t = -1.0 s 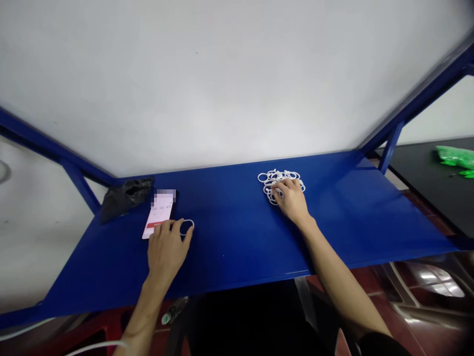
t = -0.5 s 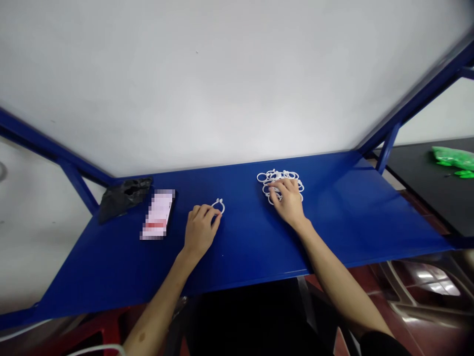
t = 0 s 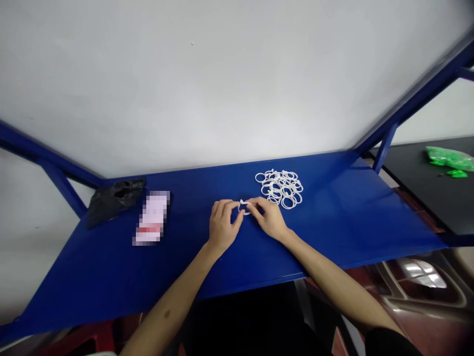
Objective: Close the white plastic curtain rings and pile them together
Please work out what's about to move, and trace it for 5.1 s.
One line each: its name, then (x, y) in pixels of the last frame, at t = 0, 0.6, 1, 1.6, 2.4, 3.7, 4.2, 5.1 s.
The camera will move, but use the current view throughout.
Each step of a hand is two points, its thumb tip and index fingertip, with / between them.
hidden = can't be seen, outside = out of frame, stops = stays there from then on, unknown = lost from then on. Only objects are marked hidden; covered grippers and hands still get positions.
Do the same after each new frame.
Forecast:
white plastic curtain ring: (244, 208) (241, 214) (262, 195) stops
left hand: (243, 211)/(242, 208) (238, 210)/(241, 210) (239, 207)/(235, 194) (235, 210)/(231, 198) (229, 210)/(230, 200) stops
right hand: (248, 205)/(246, 204) (246, 214)/(242, 218) (262, 191)/(259, 190) (248, 210)/(244, 200) (236, 223)/(235, 213) (236, 223)/(235, 214) (236, 222)/(234, 214) (271, 199)/(271, 197)

